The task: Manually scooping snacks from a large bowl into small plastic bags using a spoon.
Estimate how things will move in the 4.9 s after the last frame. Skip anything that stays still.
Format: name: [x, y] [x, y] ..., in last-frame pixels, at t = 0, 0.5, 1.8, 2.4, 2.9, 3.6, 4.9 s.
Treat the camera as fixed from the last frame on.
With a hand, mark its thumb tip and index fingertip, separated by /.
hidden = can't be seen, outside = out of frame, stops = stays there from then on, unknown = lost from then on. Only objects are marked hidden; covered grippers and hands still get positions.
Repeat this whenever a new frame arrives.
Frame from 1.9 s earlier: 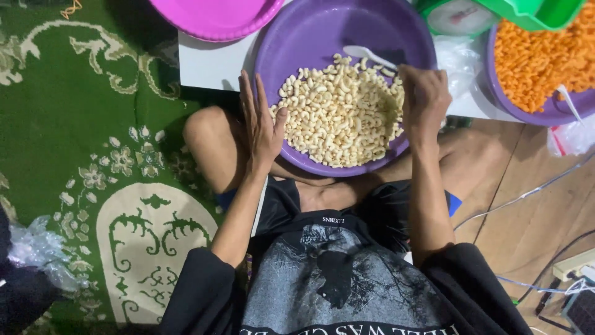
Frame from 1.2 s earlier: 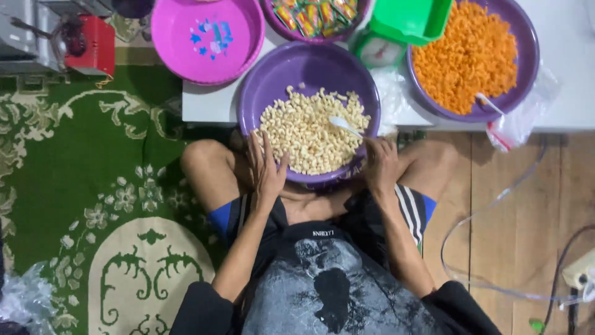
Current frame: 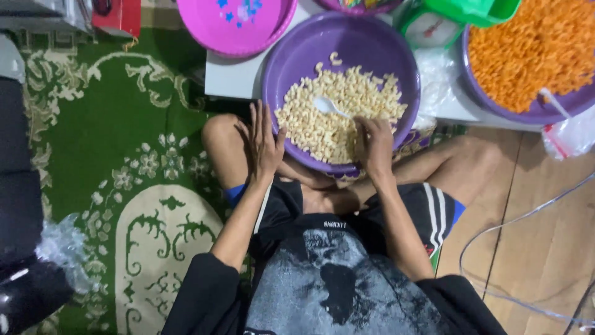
white plastic spoon: [333, 109] [330, 94] [331, 125] [329, 120] [380, 121] [381, 104] [356, 117]
right hand: [360, 126]/[355, 121] [359, 108]/[353, 104] [362, 140]/[357, 131] [360, 136]/[356, 127] [408, 136]/[403, 132] [407, 124]/[401, 120] [387, 129]/[378, 126]

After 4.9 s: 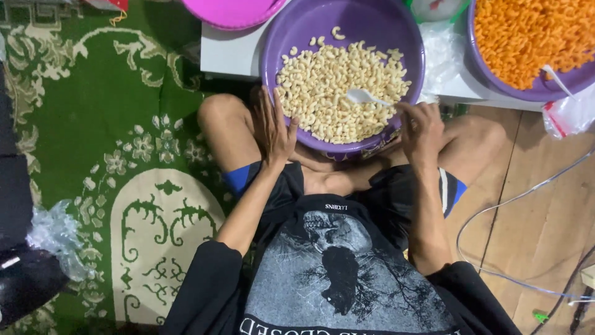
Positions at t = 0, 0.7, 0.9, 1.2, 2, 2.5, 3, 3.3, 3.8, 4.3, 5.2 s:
white plastic spoon: [369, 99] [355, 106] [357, 112] [381, 95] [344, 80] [315, 109] [321, 106] [347, 112] [408, 98] [403, 82] [391, 96]
left hand: [299, 118]/[277, 90] [299, 117]/[275, 89] [299, 118]/[276, 89] [299, 121]/[276, 90] [295, 125]/[274, 93] [293, 122]/[273, 93] [292, 120]/[272, 92] [293, 119]/[273, 93] [294, 122]/[274, 91] [291, 121]/[273, 90] [321, 112]/[318, 99]
right hand: [402, 110]/[392, 108] [394, 116]/[386, 113] [393, 121]/[387, 117] [411, 114]/[406, 109] [377, 103]/[368, 97] [352, 121]/[345, 116] [356, 120]/[348, 117] [377, 123]/[370, 120] [425, 120]/[421, 115] [417, 109]/[413, 104] [426, 97]/[441, 88]

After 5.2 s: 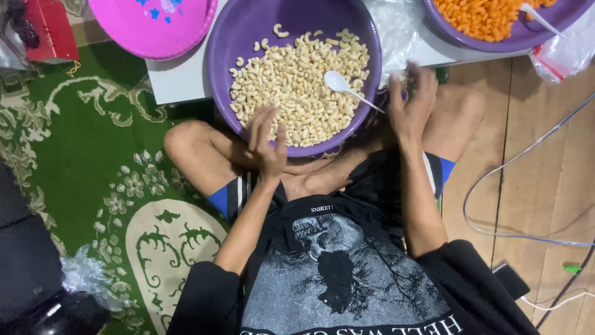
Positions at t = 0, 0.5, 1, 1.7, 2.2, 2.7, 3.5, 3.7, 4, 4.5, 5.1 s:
small clear plastic bag: hidden [410, 51] [401, 95] [375, 116] [363, 143] [351, 140] [333, 114] [328, 115] [324, 114] [324, 125] [316, 118]
left hand: [283, 122]/[277, 110] [405, 86]/[386, 54] [381, 111]/[378, 111] [357, 129]/[355, 129] [335, 128]/[337, 117] [323, 129]/[328, 130] [333, 135]/[325, 122] [312, 132]/[309, 120] [308, 128]/[306, 106] [308, 121]/[311, 112] [302, 125]/[299, 121]
right hand: [391, 79]/[405, 65] [423, 71]/[432, 70] [406, 111]/[419, 103] [378, 125]/[408, 113] [386, 149]/[392, 131] [348, 144]/[353, 136] [345, 129]/[341, 120] [353, 129]/[346, 98] [350, 124]/[339, 96] [336, 125]/[342, 103] [331, 123]/[332, 111]

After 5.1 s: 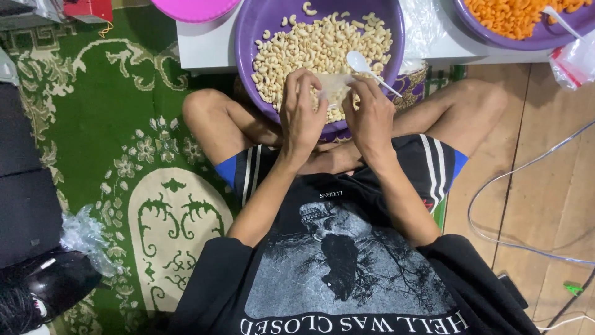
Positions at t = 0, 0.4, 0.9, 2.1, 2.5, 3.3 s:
white plastic spoon: [369, 72] [369, 72] [369, 72] [381, 61] [372, 66] [361, 90]
small clear plastic bag: [334, 89] [334, 89] [333, 92] [275, 101] [276, 102] [304, 101]
left hand: [319, 96]/[317, 89] [320, 95]/[329, 79] [317, 101]/[324, 83] [259, 106]/[257, 101] [263, 106]/[261, 96] [292, 94]/[292, 94]
right hand: [348, 96]/[350, 84] [352, 98]/[347, 80] [347, 104]/[336, 92] [414, 65]/[409, 59] [406, 69]/[401, 65] [408, 87]/[401, 82]

